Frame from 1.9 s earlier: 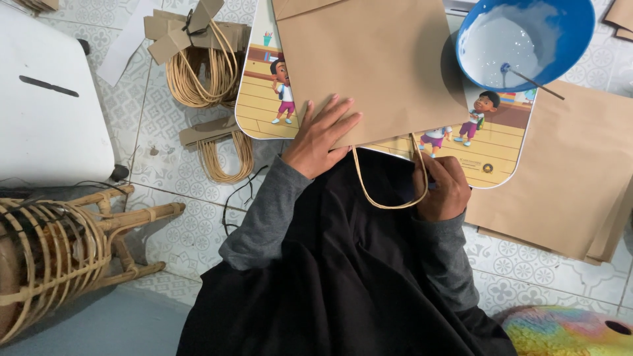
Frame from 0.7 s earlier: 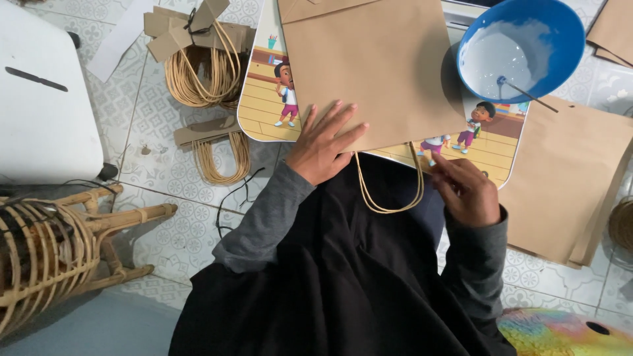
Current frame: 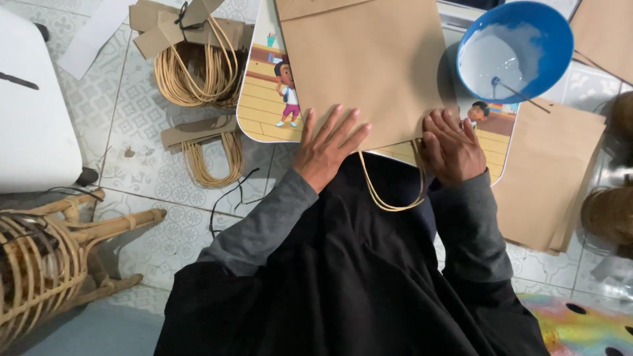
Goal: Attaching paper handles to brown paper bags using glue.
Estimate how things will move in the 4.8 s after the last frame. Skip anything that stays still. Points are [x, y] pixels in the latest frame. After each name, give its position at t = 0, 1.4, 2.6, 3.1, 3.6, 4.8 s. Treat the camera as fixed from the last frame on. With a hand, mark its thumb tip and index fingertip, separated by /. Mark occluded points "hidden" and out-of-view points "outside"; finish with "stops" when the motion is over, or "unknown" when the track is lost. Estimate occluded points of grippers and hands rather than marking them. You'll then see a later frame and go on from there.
brown paper bag with handles: [366, 69] [324, 80] [319, 89] [302, 73] outside outside
left hand: [349, 139]/[369, 122] [404, 137]/[415, 104] [369, 192]/[364, 150] [149, 128]/[144, 99] outside [552, 250]/[554, 231]
right hand: [423, 137]/[426, 115] [368, 169]/[369, 172] [368, 169]/[371, 158] [372, 160]/[377, 144] outside [621, 256]/outside

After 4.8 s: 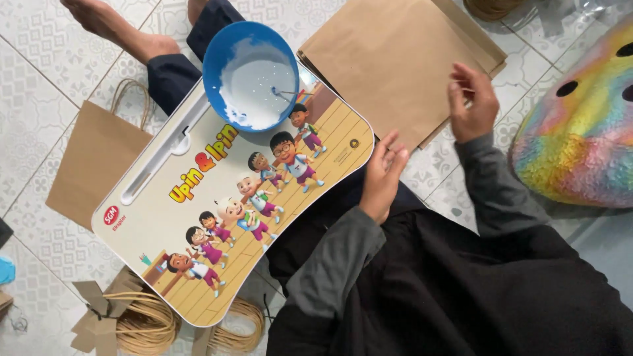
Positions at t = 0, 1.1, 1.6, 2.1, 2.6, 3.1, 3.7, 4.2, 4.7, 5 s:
brown paper bag without handles: [391, 67] [416, 73] [332, 208] [219, 202] [176, 271] stops
twisted paper handle with backing strip: [203, 338] [203, 338] [203, 338] [203, 338] [203, 338] [183, 339] [189, 337] outside [194, 245] [197, 240]
left hand: [404, 157]/[397, 134] [405, 148]/[400, 133] [346, 265]/[344, 250] [265, 300]/[260, 283] outside [213, 346]/[207, 351] [214, 353]/[209, 351] outside [234, 263]/[200, 260] [225, 262]/[218, 263]
right hand: [454, 87]/[456, 66] [500, 100]/[506, 95] unknown

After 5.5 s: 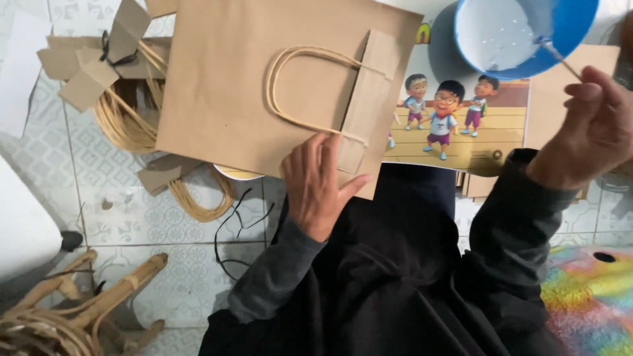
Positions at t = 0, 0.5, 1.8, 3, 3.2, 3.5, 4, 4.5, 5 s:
twisted paper handle with backing strip: [364, 102] [345, 136] [339, 139] [343, 138] [342, 137] [343, 137] [348, 138] stops
blue-tipped glue applicator stick: [563, 60] [514, 108] [383, 123] [348, 149] [391, 119] [391, 123] [399, 133] [462, 93] [488, 71]
left hand: [370, 177]/[337, 134] [317, 183]/[298, 146] [317, 173]/[302, 153] [317, 174]/[302, 154] [318, 173]/[302, 154] [320, 174]/[303, 154] [320, 175]/[304, 154] [313, 179]/[302, 155] [314, 179]/[302, 155]
right hand: [588, 83]/[592, 75] [552, 150]/[558, 131] [418, 136]/[412, 129] [383, 163]/[376, 163] [431, 133]/[420, 128] [415, 141]/[403, 142] [431, 150]/[422, 147] [491, 116]/[491, 107] [509, 81]/[511, 73]

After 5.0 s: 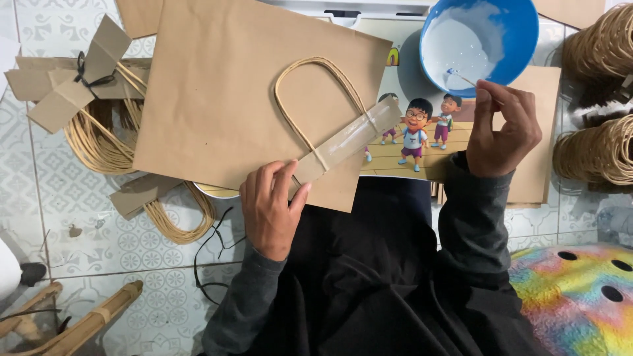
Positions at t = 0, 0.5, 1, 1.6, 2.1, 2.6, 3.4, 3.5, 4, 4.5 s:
blue-tipped glue applicator stick: [466, 80] [466, 112] [367, 160] [402, 133] [399, 137] [350, 164] [365, 148] [382, 138] [328, 166] [324, 174]
right hand: [479, 91]/[480, 84] [497, 134]/[495, 130] [389, 173]/[388, 168] [425, 149]/[419, 145] [419, 149]/[412, 148] [373, 174]/[364, 175] [389, 160]/[381, 159] [405, 154]/[395, 149] [353, 179]/[344, 177] [340, 200]/[328, 198]

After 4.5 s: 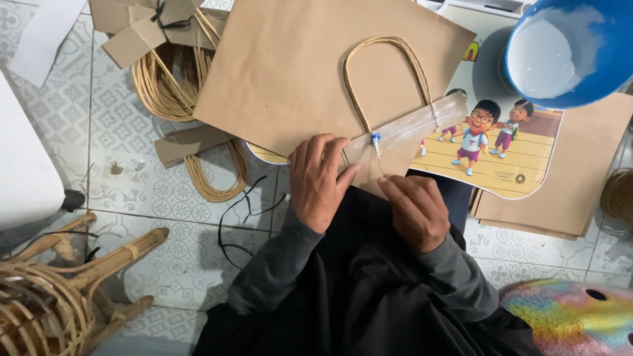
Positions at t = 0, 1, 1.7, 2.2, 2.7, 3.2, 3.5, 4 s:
blue-tipped glue applicator stick: [379, 156] [398, 151] [390, 163] [415, 157] [369, 177] [423, 154] [402, 157] [550, 83]
left hand: [361, 163]/[348, 140] [360, 165]/[348, 142] [355, 166]/[350, 142] [355, 166]/[350, 142] [355, 168]/[349, 142] [356, 167]/[350, 143] [356, 167]/[352, 143] [351, 173]/[355, 150]
right hand: [390, 186]/[377, 181] [407, 184]/[400, 178] [414, 178]/[418, 172] [424, 176]/[427, 176] [387, 196]/[383, 192] [444, 172]/[440, 170] [412, 181]/[403, 182] [583, 108]/[611, 80]

